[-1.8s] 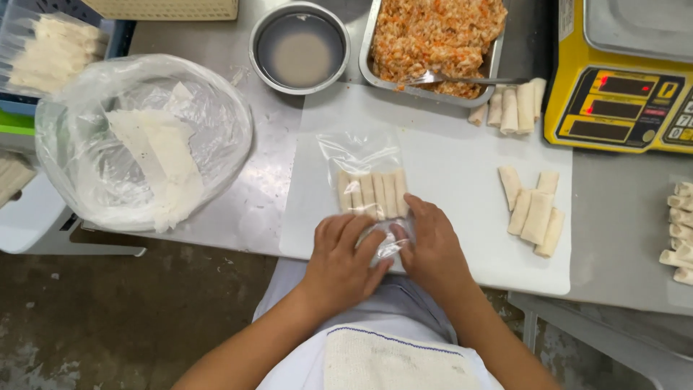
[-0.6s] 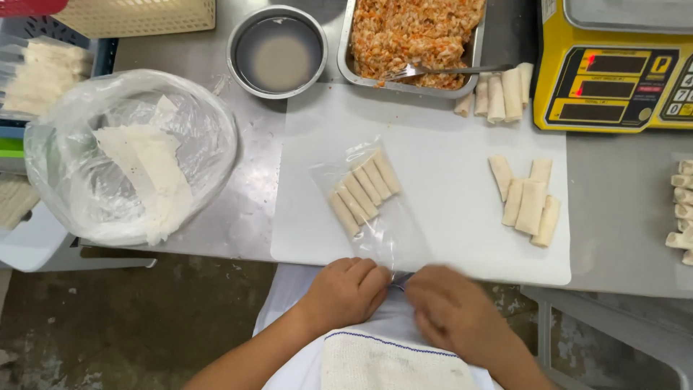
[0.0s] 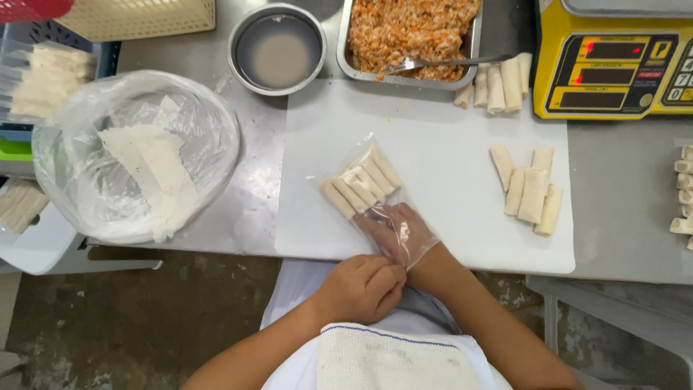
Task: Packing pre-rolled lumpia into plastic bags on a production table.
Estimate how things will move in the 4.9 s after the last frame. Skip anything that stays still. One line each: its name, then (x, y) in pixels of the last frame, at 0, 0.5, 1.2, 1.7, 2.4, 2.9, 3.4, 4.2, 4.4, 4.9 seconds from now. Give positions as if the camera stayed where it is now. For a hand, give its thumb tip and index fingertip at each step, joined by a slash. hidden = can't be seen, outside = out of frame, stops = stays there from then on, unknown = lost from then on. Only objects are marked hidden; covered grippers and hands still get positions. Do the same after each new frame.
left hand: (397, 278)/(398, 282) (346, 214)/(346, 206) (333, 187)/(329, 168) (344, 190)/(340, 180) (362, 165)/(359, 160) (366, 145)/(374, 131) (312, 199)/(315, 186) (354, 225)/(349, 211) (365, 243)/(369, 235) (342, 166)/(338, 162)
right hand: (367, 236)/(366, 221) (388, 223)/(375, 208) (389, 226)/(376, 206) (376, 231)/(360, 216) (375, 233)/(366, 207) (366, 240)/(353, 227) (347, 217)/(359, 226) (356, 240)/(356, 237) (360, 244)/(363, 244) (371, 237)/(356, 212)

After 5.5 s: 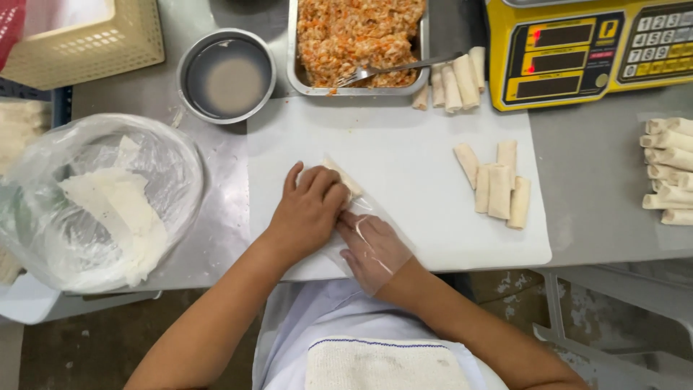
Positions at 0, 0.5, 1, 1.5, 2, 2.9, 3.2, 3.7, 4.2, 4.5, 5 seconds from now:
clear plastic bag of lumpia: (352, 211) (367, 223) (366, 224) (354, 223) (347, 214) (265, 178) (237, 177) stops
lumpia roll: (467, 163) (467, 163) (467, 163) (467, 163) (467, 163) (411, 193) (391, 204) (384, 228) (372, 235) (369, 234) (368, 230)
lumpia roll: (482, 190) (482, 190) (482, 190) (482, 190) (466, 195) (437, 205) (422, 195) (434, 200) (439, 195) (414, 215) (372, 213)
lumpia roll: (496, 192) (496, 192) (496, 192) (496, 192) (478, 197) (445, 205) (429, 197) (432, 184) (433, 181) (454, 170) (454, 170)
lumpia roll: (505, 193) (505, 193) (505, 193) (505, 193) hidden hidden hidden (443, 177) (447, 171) (458, 157) (458, 157)
left hand: (340, 202)/(335, 195) (361, 227)/(361, 171) (357, 252)/(362, 193) (343, 211)/(336, 165) (356, 206)/(325, 170) (265, 162)/(257, 142) (387, 208)/(388, 188) (378, 234)/(378, 218) (366, 223)/(367, 223) (359, 217)/(357, 218) (354, 207)/(352, 203)
right hand: (338, 253)/(332, 223) (414, 280)/(399, 257) (426, 247)/(424, 220) (405, 240)/(398, 222) (457, 183)/(477, 158) (422, 211)/(440, 171) (410, 199)/(417, 171) (434, 211)/(437, 183) (442, 206)/(433, 186) (423, 223)/(419, 211) (380, 225)/(382, 215)

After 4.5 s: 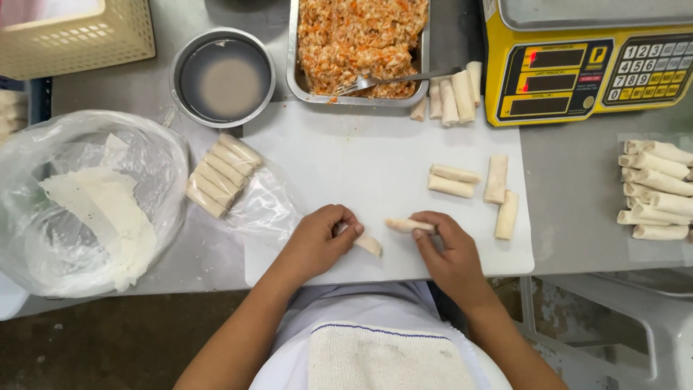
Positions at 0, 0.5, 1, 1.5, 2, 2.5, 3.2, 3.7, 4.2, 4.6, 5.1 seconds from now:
lumpia roll: (409, 225) (369, 222) (377, 228) (380, 234) (379, 238) (380, 240) (381, 243) (380, 243) (379, 243) (380, 245) (372, 237)
lumpia roll: (450, 186) (450, 186) (446, 182) (386, 212) (385, 228) (386, 229) (387, 233) (386, 234) (386, 234) (387, 236) (379, 227)
lumpia roll: (455, 173) (455, 173) (455, 173) (455, 173) (455, 173) (392, 208) (396, 224) (393, 224) (394, 226) (395, 227) (388, 219)
lumpia roll: (496, 179) (496, 179) (496, 179) (496, 179) (496, 179) (496, 179) (442, 183) (396, 208) (402, 215) (402, 217) (396, 212)
lumpia roll: (507, 214) (507, 214) (507, 214) (507, 214) (507, 214) (507, 214) (507, 214) (507, 214) (507, 214) (435, 201) (402, 200)
left hand: (357, 228)/(355, 228) (353, 217)/(350, 212) (356, 221)/(359, 212) (389, 243)/(377, 218) (391, 244)/(379, 207) (395, 243)/(379, 209) (407, 249)/(386, 202) (406, 249)/(384, 196) (407, 246)/(391, 201) (410, 248)/(390, 202) (356, 255)/(357, 224)
right hand: (419, 234)/(416, 222) (377, 236)/(379, 225) (439, 203)/(441, 191) (400, 223)/(399, 214) (398, 233)/(395, 222) (401, 227)/(403, 218) (446, 195)/(447, 177) (407, 226)/(399, 207) (508, 219)/(511, 216) (437, 214)/(447, 203) (409, 213)/(409, 202)

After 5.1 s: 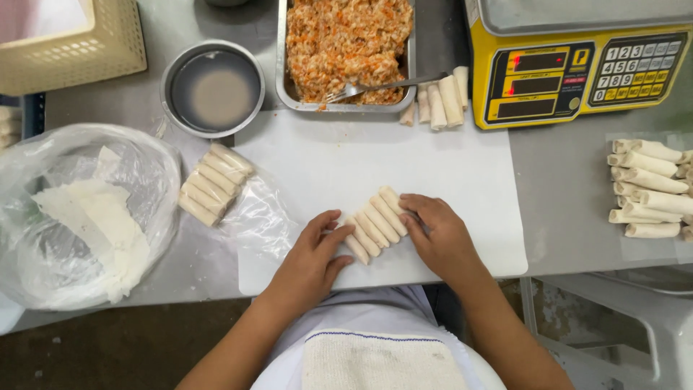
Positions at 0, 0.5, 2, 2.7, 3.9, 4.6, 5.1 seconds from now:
lumpia roll: (356, 248) (363, 251) (369, 253) (372, 253) hidden hidden hidden
lumpia roll: (389, 214) (369, 208) (371, 207) (371, 209) hidden hidden hidden
lumpia roll: (395, 203) (367, 196) (361, 193) (362, 197) hidden (360, 198) (360, 200)
left hand: (350, 259)/(350, 227) (345, 212)/(344, 169) (355, 203)/(354, 166) (349, 198)/(353, 171) (385, 236)/(383, 196) (397, 267)/(389, 223) (397, 274)/(389, 225)
right hand: (402, 215)/(402, 204) (402, 202)/(391, 175) (406, 212)/(403, 179) (387, 197)/(381, 184) (367, 253)/(366, 206) stops

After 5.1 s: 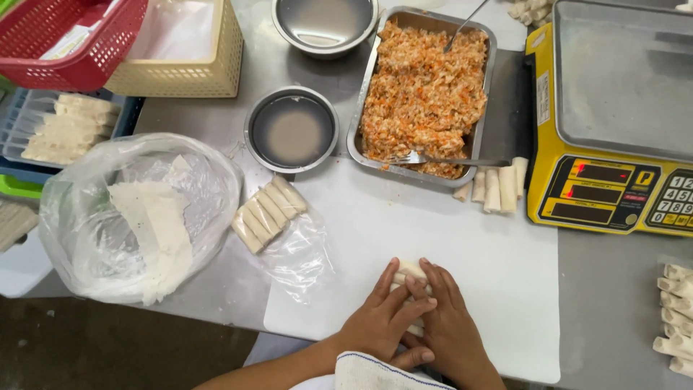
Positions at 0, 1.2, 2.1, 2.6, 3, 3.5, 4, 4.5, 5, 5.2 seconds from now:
lumpia roll: hidden hidden hidden hidden hidden hidden hidden (376, 335) (357, 337) (357, 338)
lumpia roll: hidden hidden hidden hidden hidden hidden hidden (379, 323) (360, 326) (359, 327)
lumpia roll: hidden hidden hidden hidden hidden hidden hidden (381, 312) (360, 315) (361, 316)
lumpia roll: hidden hidden hidden hidden hidden hidden hidden (381, 301) (360, 304) (361, 303)
lumpia roll: hidden hidden hidden hidden hidden hidden hidden (382, 288) (360, 293) (362, 292)
lumpia roll: (412, 271) (412, 267) (412, 268) (413, 267) (413, 269) (413, 268) (410, 275) (388, 279) (366, 282) (370, 282)
left hand: (433, 355)/(432, 300) (433, 353)/(433, 297) (435, 352)/(434, 298) (436, 351)/(435, 299) (435, 352)/(435, 299) (436, 356)/(435, 300) (428, 352)/(429, 305) (309, 275)/(304, 252) (331, 282)/(321, 267) (327, 266)/(328, 262)
right hand: (396, 321)/(407, 277) (403, 319)/(409, 277) (399, 321)/(407, 276) (397, 323)/(407, 276) (398, 321)/(407, 276) (397, 322)/(407, 276) (393, 328)/(410, 276) (369, 337)/(392, 284) (345, 335)/(358, 278) (342, 342)/(359, 282)

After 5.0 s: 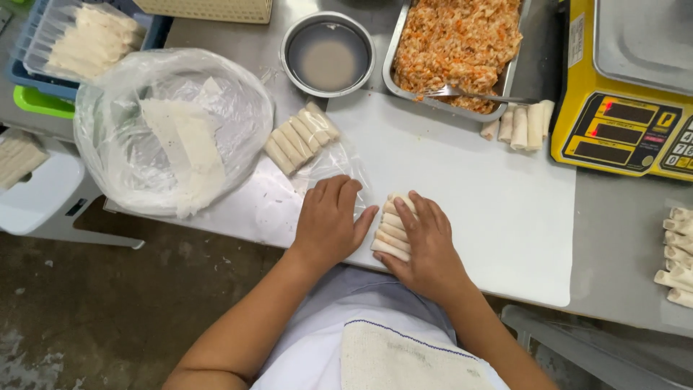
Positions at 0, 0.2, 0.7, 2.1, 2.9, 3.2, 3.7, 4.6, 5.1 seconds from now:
clear plastic bag of lumpia: (312, 152) (311, 148) (311, 148) (315, 156) (316, 156) (318, 158) (318, 158) (346, 195) (344, 186)
lumpia roll: (390, 251) (392, 251) (398, 246) hidden hidden (325, 198) (330, 211) (339, 235) (339, 235)
lumpia roll: (393, 242) (394, 242) (396, 241) hidden hidden (336, 202) (341, 214) (350, 237) (347, 230)
lumpia roll: (394, 232) (396, 232) (396, 231) hidden hidden (344, 198) (349, 210) (358, 231) (356, 222)
lumpia roll: (394, 222) (396, 220) (396, 220) hidden hidden (351, 195) (356, 205) (365, 224) hidden
lumpia roll: (394, 211) (397, 209) (395, 209) hidden hidden (360, 191) (364, 199) (373, 216) hidden
lumpia roll: (401, 202) (406, 200) (402, 197) (364, 181) (359, 179) (367, 184) (371, 200) (383, 206) (371, 206)
left hand: (367, 201)/(359, 185) (364, 185)/(366, 181) (364, 188)/(384, 175) (329, 222)/(330, 213) (330, 229)/(331, 212) (328, 230)/(334, 214) (377, 225)/(368, 201) (352, 263)/(341, 248) (341, 265)/(343, 264)
right hand: (377, 252)/(395, 195) (374, 258)/(397, 197) (382, 258)/(403, 201) (336, 238)/(333, 211) (344, 238)/(338, 199) (355, 222)/(368, 199) (380, 191)/(382, 192) (527, 217)/(544, 212) (351, 255)/(356, 208)

